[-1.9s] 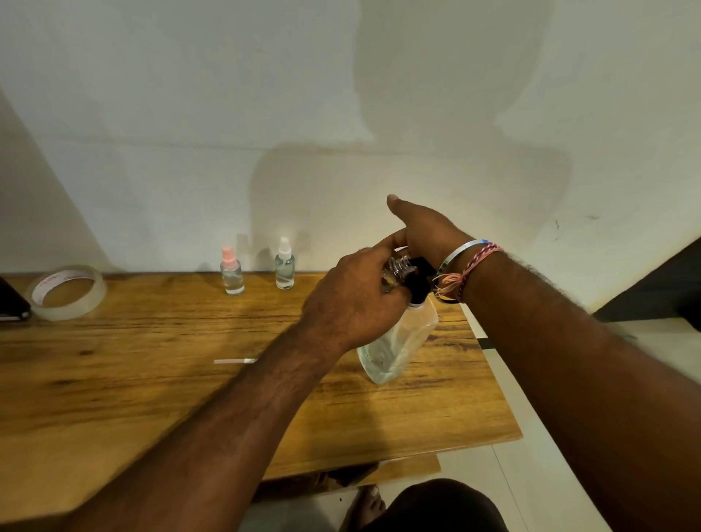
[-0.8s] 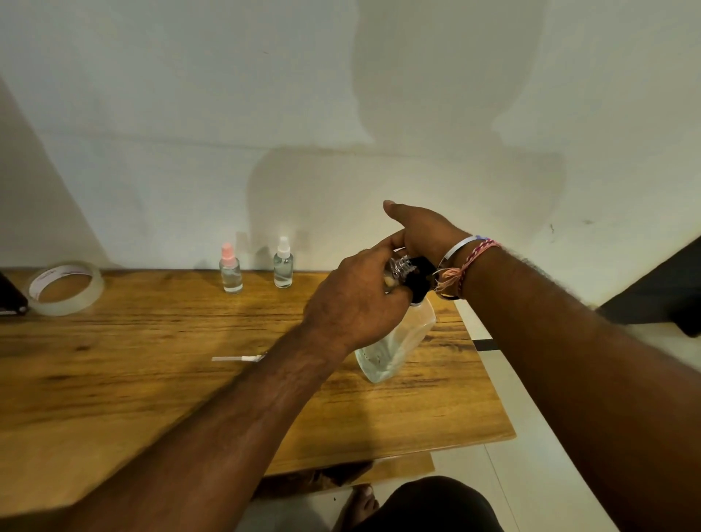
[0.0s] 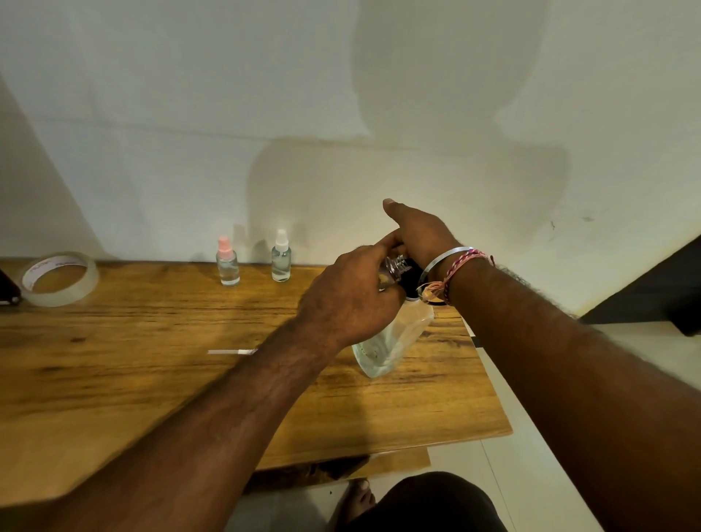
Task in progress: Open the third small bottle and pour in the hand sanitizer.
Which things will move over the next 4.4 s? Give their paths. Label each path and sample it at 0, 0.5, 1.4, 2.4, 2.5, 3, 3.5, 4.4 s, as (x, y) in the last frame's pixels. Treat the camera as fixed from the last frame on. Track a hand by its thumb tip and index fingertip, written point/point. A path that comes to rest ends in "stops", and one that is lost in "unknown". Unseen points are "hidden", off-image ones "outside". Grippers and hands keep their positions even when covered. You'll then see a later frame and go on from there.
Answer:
left hand: (406, 279)/(406, 252) (412, 277)/(414, 234) (409, 276)/(411, 236) (407, 279)/(405, 260) (411, 279)/(411, 244) (409, 277)/(406, 264) (411, 279)/(410, 247) (410, 278)/(407, 265)
right hand: (385, 202)/(375, 248) (383, 198)/(372, 244) (382, 194)/(373, 234) (382, 197)/(374, 243) (393, 192)/(383, 228) (384, 199)/(375, 239) stops

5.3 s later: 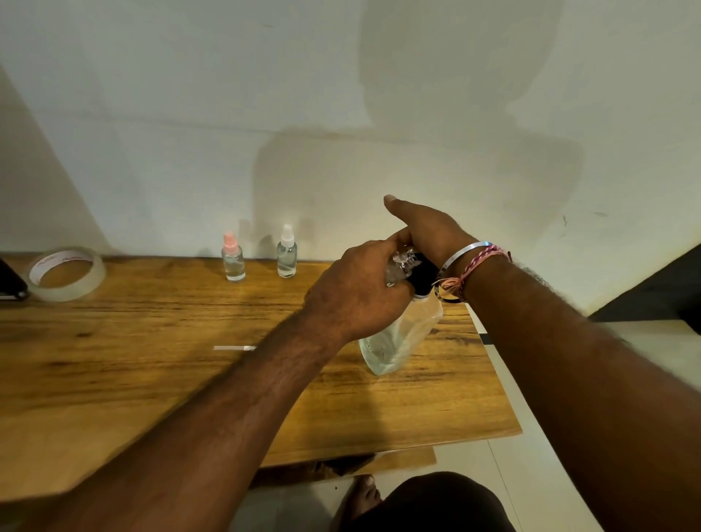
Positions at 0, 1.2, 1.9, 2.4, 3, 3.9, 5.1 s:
left hand: (419, 276)/(417, 256) (422, 273)/(419, 252) (426, 271)/(424, 231) (416, 276)/(415, 242) (429, 272)/(430, 235) (430, 274)/(432, 238) (432, 274)/(429, 241)
right hand: (385, 196)/(382, 235) (392, 189)/(381, 237) (406, 172)/(388, 218) (407, 173)/(383, 241) (403, 174)/(381, 231) (406, 171)/(383, 225) (405, 176)/(390, 212)

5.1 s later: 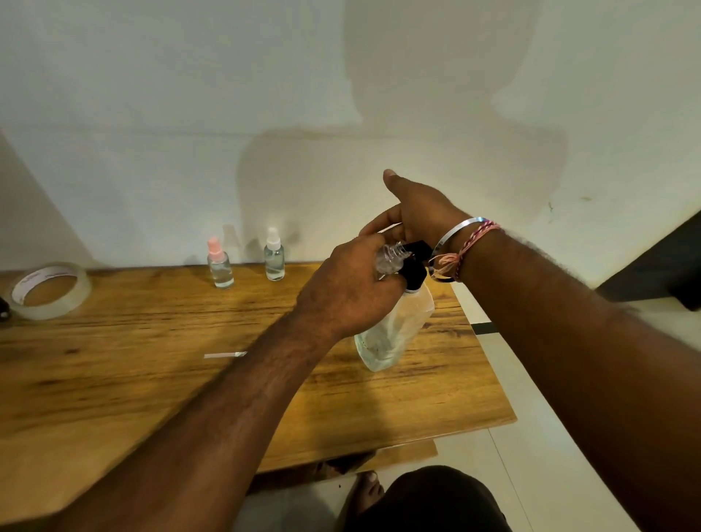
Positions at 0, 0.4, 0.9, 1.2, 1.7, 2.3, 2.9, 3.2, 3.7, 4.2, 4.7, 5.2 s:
left hand: (417, 270)/(413, 237) (415, 268)/(412, 225) (403, 274)/(403, 255) (414, 269)/(414, 238) (408, 271)/(407, 249) (403, 271)/(403, 246) (406, 271)/(406, 251) (406, 272)/(406, 246) (412, 267)/(408, 229) (408, 267)/(405, 247) stops
right hand: (385, 173)/(374, 210) (377, 182)/(368, 236) (373, 182)/(365, 241) (383, 181)/(365, 234) (376, 192)/(371, 235) (382, 180)/(367, 227) (378, 191)/(371, 240) (381, 184)/(371, 239) (388, 197)/(372, 231) (378, 207)/(371, 235) (373, 202)/(367, 237) (367, 199)/(367, 239)

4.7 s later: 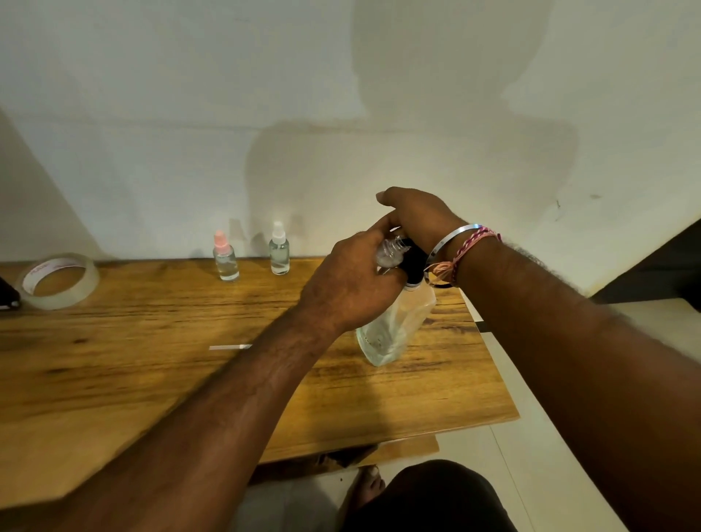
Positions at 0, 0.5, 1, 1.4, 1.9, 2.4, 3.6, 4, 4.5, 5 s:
left hand: (410, 263)/(411, 243) (415, 262)/(412, 243) (409, 267)/(407, 253) (414, 264)/(413, 225) (414, 263)/(411, 247) (410, 266)/(409, 249) (405, 267)/(406, 253) (416, 264)/(420, 230) (413, 267)/(413, 252) (412, 263)/(411, 233)
right hand: (379, 196)/(373, 232) (373, 193)/(372, 234) (369, 198)/(372, 229) (377, 182)/(371, 221) (372, 189)/(371, 229) (370, 191)/(372, 233) (372, 192)/(367, 218) (379, 189)/(374, 233) (374, 195)/(375, 233) (373, 187)/(369, 235)

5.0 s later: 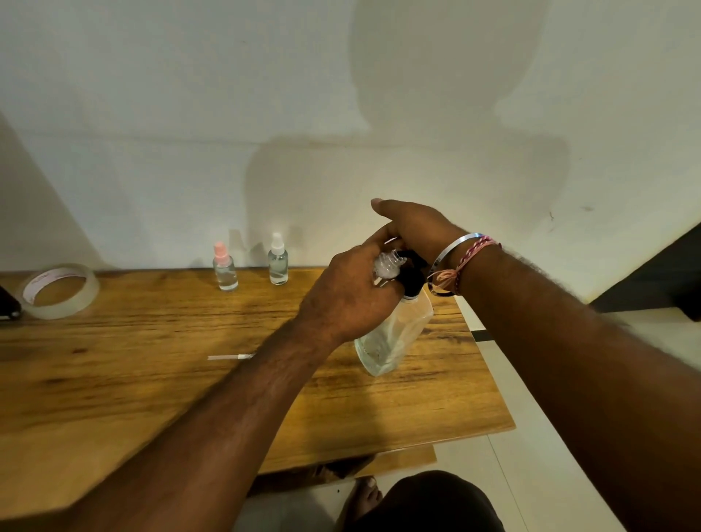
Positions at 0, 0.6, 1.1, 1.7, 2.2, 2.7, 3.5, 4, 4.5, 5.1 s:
left hand: (409, 276)/(408, 246) (408, 274)/(408, 260) (407, 279)/(404, 267) (409, 277)/(409, 259) (409, 279)/(415, 251) (400, 278)/(407, 243) (409, 281)/(410, 255) (408, 281)/(406, 270) stops
right hand: (370, 201)/(367, 248) (376, 206)/(373, 249) (372, 206)/(370, 246) (374, 208)/(372, 246) (372, 207)/(369, 249) (371, 207)/(371, 250) (373, 206)/(367, 248) (375, 209)/(373, 250) (373, 213)/(371, 252) (383, 210)/(376, 250)

